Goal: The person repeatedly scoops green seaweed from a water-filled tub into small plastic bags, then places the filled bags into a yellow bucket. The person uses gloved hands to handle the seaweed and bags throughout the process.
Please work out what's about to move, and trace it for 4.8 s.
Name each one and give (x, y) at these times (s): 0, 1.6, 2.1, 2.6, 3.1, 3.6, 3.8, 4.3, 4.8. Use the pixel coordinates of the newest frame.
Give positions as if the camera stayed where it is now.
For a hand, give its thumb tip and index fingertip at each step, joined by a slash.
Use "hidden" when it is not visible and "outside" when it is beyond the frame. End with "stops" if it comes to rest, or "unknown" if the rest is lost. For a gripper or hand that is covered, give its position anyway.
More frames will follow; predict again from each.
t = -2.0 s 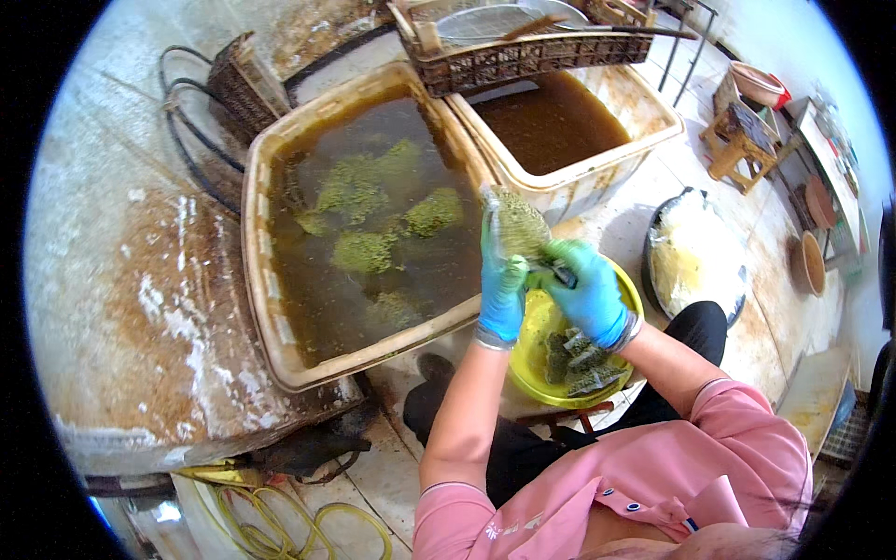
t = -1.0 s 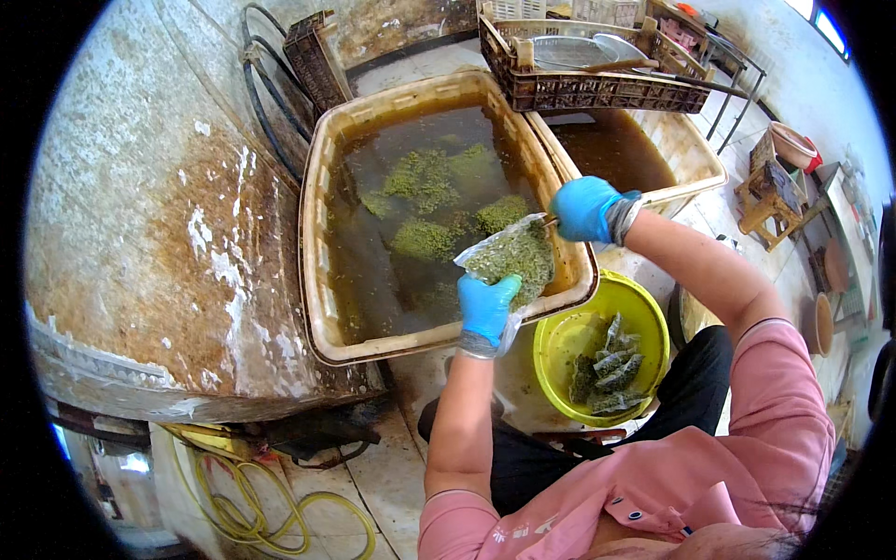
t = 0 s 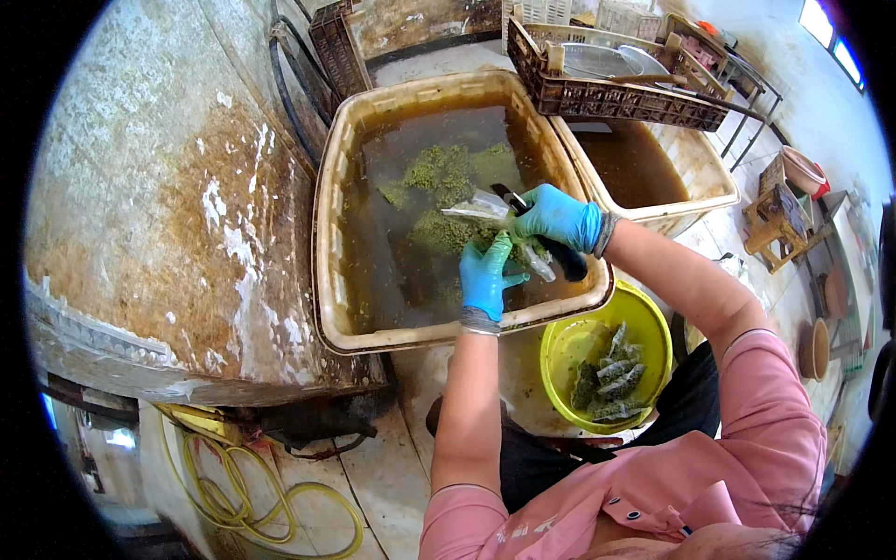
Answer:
clear plastic bag of seaweed: (501, 231) (503, 207) (458, 177) (454, 120) (663, 183) (732, 307) (737, 303) (712, 322) (710, 331)
black-handled knife: (539, 231) (551, 182) (487, 114) (487, 80) (724, 220) (753, 370) hidden hidden hidden
left hand: (501, 236)/(500, 236) (490, 241)/(479, 223) (438, 230)/(432, 218) (444, 236)/(419, 231) (510, 227)/(490, 205) (529, 227)/(518, 201) (551, 225)/(541, 198) (581, 274)/(571, 253) (595, 274)/(577, 247)
right hand: (512, 232)/(521, 232) (537, 200)/(544, 186) (484, 134)/(485, 133) (496, 101)/(500, 99) (712, 187)/(711, 193) (766, 330)/(771, 343) (754, 322)/(769, 307) (705, 347)/(714, 333) (703, 346)/(709, 338)

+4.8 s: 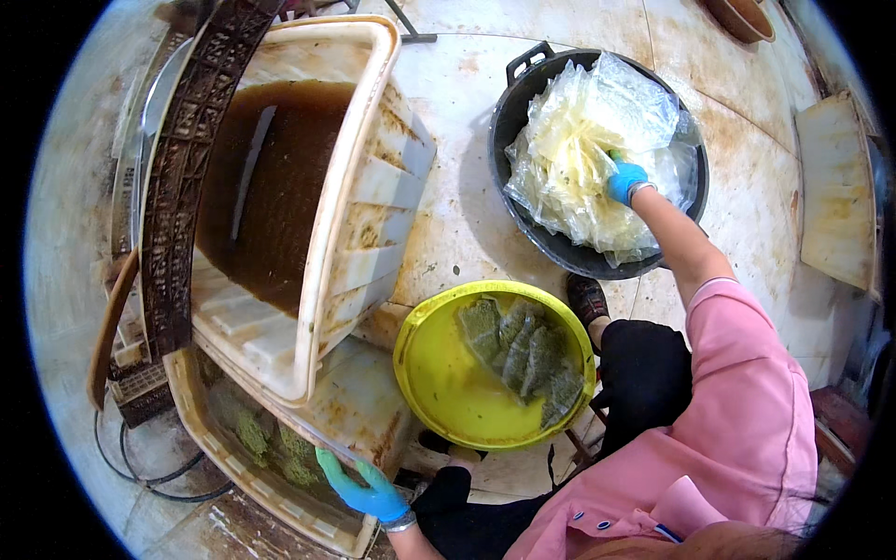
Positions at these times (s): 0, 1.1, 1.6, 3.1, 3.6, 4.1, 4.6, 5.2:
clear plastic bag of seaweed: hidden (486, 319) (474, 337) (354, 546) (330, 502) (344, 506) (346, 503) (322, 513)
black-handled knife: hidden (513, 310) (479, 322) (324, 552) (322, 536) (321, 518) (328, 507) (274, 506)
left hand: (358, 464)/(324, 455) (364, 465)/(335, 456) (362, 462)/(333, 456) outside/(322, 533) (353, 522)/(335, 506) (364, 521)/(331, 503) (364, 522)/(338, 509) (347, 535)/(320, 521)
right hand: (608, 177)/(606, 154) (497, 345)/(479, 336) (483, 335)/(482, 320) (339, 558)/(323, 546) (303, 513)/(294, 502) (343, 527)/(339, 515) (337, 513)/(333, 499) (291, 516)/(275, 500)

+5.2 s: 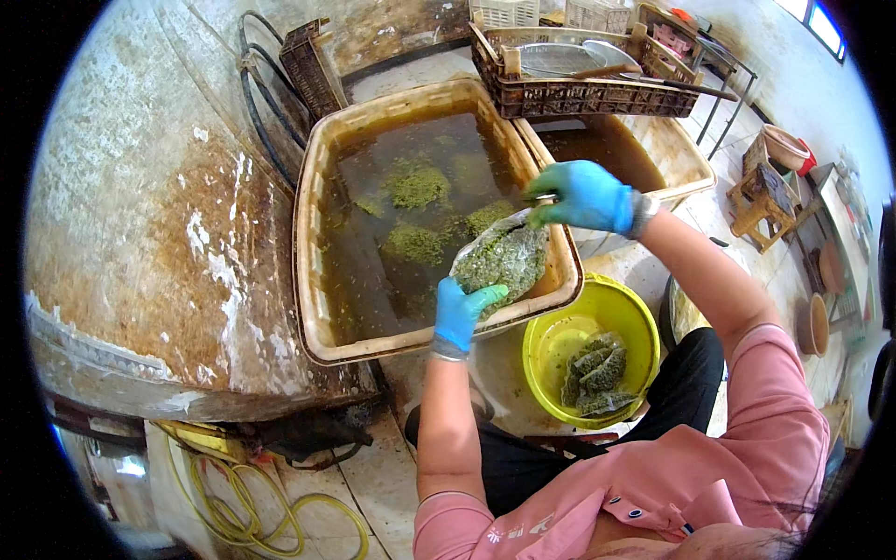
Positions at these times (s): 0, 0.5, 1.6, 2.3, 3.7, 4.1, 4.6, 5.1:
clear plastic bag of seaweed: (501, 259) (487, 233) (485, 225) (452, 119) (720, 286) hidden hidden hidden
clear plastic bag of seaweed: hidden hidden hidden hidden hidden (600, 356) (600, 358) (626, 269)
black-handled knife: (543, 200) (495, 208) (561, 220) (475, 93) (738, 281) (644, 354) (659, 354) (682, 284)
left hand: (504, 290)/(496, 259) (487, 246)/(476, 244) (447, 237)/(460, 219) (426, 223)/(432, 214) (536, 254)/(528, 237) (546, 255)/(542, 227) (545, 258)/(543, 239) (571, 266)/(566, 249)
right hand: (543, 218)/(543, 202) (497, 230)/(501, 219) (509, 192)/(531, 203) (476, 101)/(479, 96) (734, 287)/(736, 288) (609, 360)/(608, 355) (625, 370)/(628, 365) (655, 290)/(654, 278)

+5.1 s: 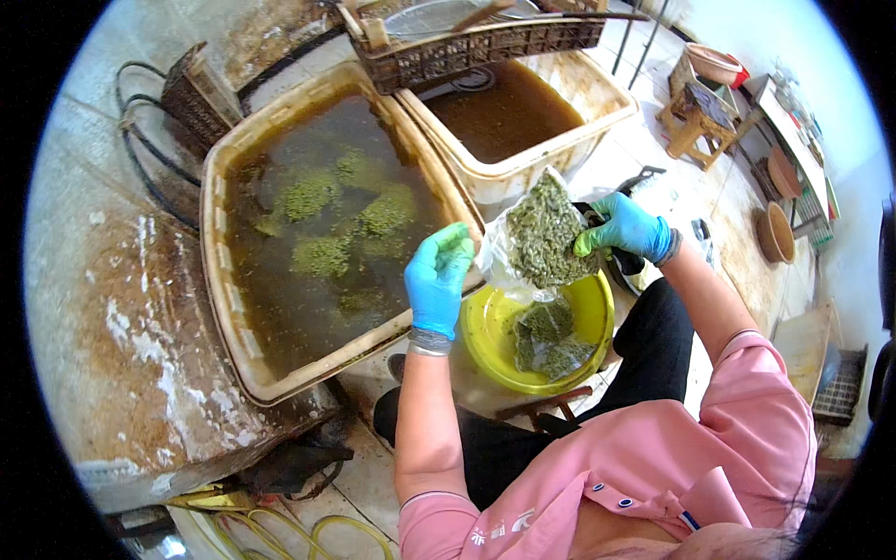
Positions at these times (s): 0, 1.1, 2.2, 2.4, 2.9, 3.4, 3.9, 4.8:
clear plastic bag of seaweed: (539, 235) (360, 271) (370, 277) (366, 271) (370, 267) (368, 269) (371, 277) (354, 263)
black-handled knife: (610, 238) (377, 239) (415, 219) (403, 201) (382, 213) (403, 216) (433, 214) (392, 253)
left hand: (471, 250)/(463, 231) (370, 277)/(353, 264) (373, 280)/(359, 261) (368, 276)/(354, 259) (357, 278)/(346, 257) (355, 283)/(340, 263) (345, 293)/(336, 264) (359, 260)/(350, 231)
right hand: (577, 252)/(576, 238) (396, 242)/(407, 229) (401, 241)/(399, 233) (382, 227)/(383, 215) (386, 229)/(392, 221) (396, 240)/(409, 231) (400, 224)/(411, 224) (358, 266)/(367, 261)

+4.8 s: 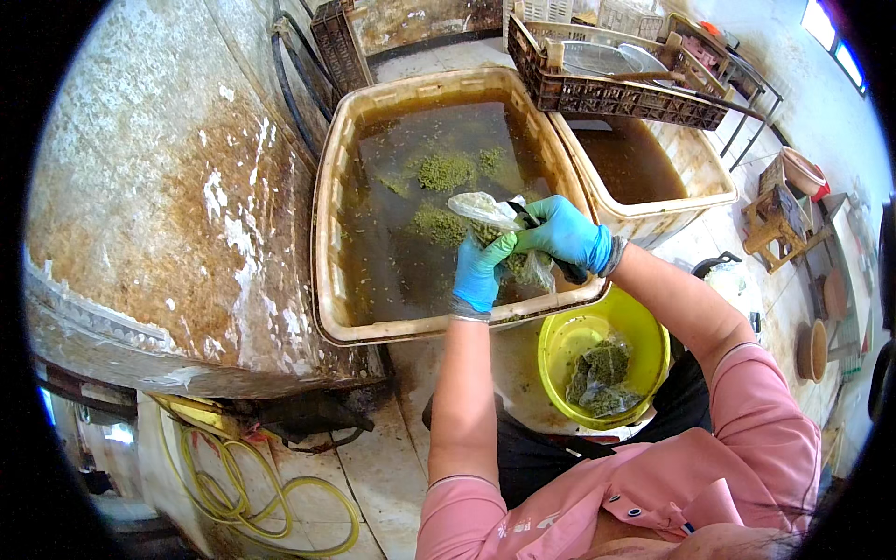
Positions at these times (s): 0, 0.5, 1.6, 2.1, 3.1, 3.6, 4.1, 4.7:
clear plastic bag of seaweed: (504, 238) (511, 228) (420, 224) (433, 186) (680, 232) (737, 302) (731, 309) (712, 316)
black-handled knife: (546, 241) (543, 248) (437, 167) (457, 136) (743, 262) (754, 335) (750, 321) (710, 339)
left hand: (512, 237)/(502, 211) (511, 236)/(503, 221) (386, 225)/(406, 199) (402, 240)/(414, 224) (467, 175)/(441, 171) (547, 268)/(540, 254) (536, 271)/(529, 264) (536, 276)/(529, 268)
right hand: (513, 241)/(519, 241) (514, 253)/(515, 248) (430, 173)/(436, 171) (442, 153)/(444, 150) (731, 237)/(727, 233) (770, 302)/(766, 308) (743, 319)/(758, 311) (698, 326)/(705, 319)

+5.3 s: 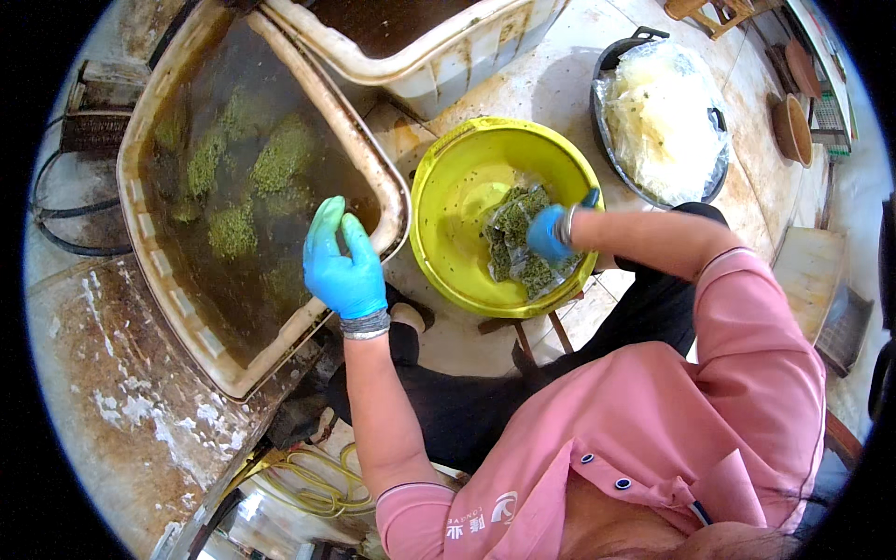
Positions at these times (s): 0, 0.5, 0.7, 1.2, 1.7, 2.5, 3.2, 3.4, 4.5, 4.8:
clear plastic bag of seaweed: (518, 224) (517, 221) (513, 222) (467, 241) (269, 227) (279, 240) (293, 263) (296, 243) (253, 232) (237, 215)
black-handled knife: (587, 202) (584, 223) (571, 222) (473, 218) (269, 231) (281, 181) (256, 237) (243, 205) (259, 277) (232, 285)
left hand: (345, 221)/(339, 207) (352, 218)/(344, 207) (354, 218)/(344, 205) (477, 288)/(457, 227) (288, 257)/(267, 239) (287, 280)/(266, 262) (292, 303)/(270, 276) (294, 299)/(274, 268) (243, 260)/(243, 227) (235, 265)/(243, 227)
right hand: (554, 255)/(548, 246) (550, 258)/(544, 249) (542, 254)/(541, 242) (481, 267)/(468, 222) (271, 244)/(267, 220) (307, 170)/(311, 158) (262, 249)/(256, 227) (251, 217)/(247, 203) (225, 291)/(239, 286) (197, 304)/(215, 295)

